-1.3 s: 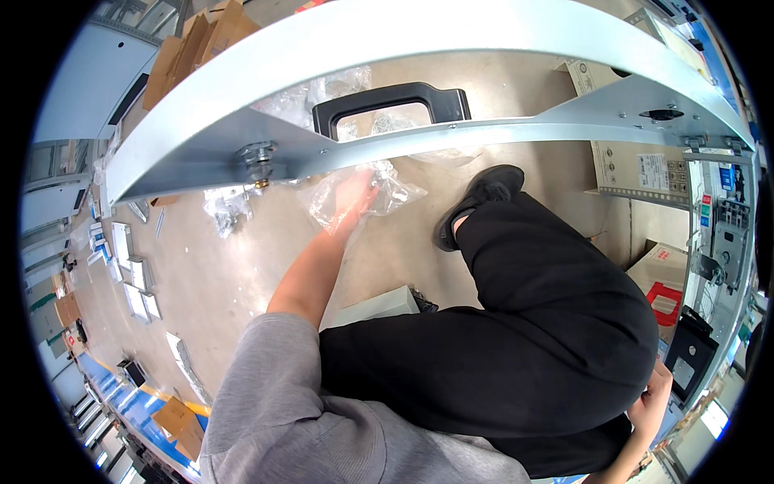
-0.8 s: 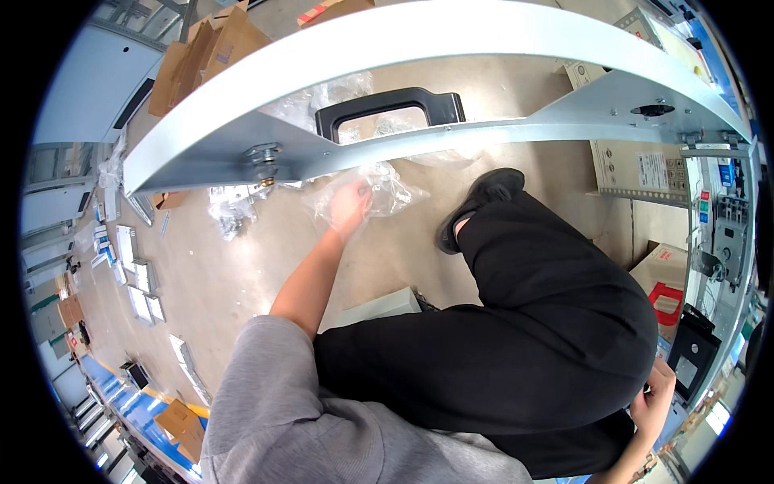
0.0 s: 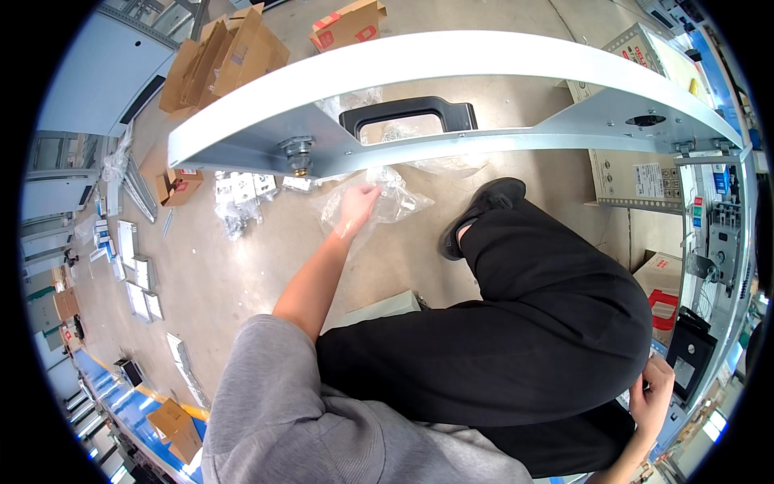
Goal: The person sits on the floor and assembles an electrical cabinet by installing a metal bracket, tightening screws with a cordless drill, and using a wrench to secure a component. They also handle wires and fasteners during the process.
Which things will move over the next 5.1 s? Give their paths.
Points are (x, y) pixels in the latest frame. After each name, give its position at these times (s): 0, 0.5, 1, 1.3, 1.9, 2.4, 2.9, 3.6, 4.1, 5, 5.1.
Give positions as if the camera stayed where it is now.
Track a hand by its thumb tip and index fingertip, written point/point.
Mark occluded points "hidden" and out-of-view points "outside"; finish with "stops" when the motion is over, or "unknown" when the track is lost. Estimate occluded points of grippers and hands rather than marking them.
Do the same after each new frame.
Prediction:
handful of metal screws and washers: hidden hidden (453, 329) (461, 336) (483, 329) (467, 326) (470, 324) (481, 314) (371, 279) hidden hidden
left hand: (379, 189)/(378, 196) (336, 281)/(325, 293) (469, 299)/(485, 331) (460, 297)/(515, 303) (488, 322)/(513, 295) (474, 302)/(508, 300) (464, 324)/(511, 292) (482, 320)/(512, 288) (377, 277)/(389, 262) (332, 223)/(338, 213) (331, 223)/(338, 214)

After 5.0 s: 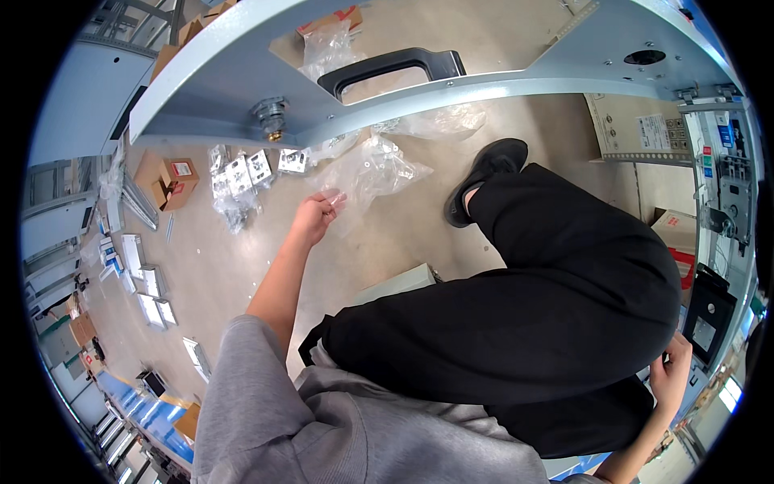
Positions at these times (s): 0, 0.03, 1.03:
left hand: (332, 202)/(337, 191) (331, 202)/(337, 192) (378, 171)/(374, 173)
right hand: (654, 348)/(659, 348) (654, 348)/(659, 348) (647, 336)/(657, 326)

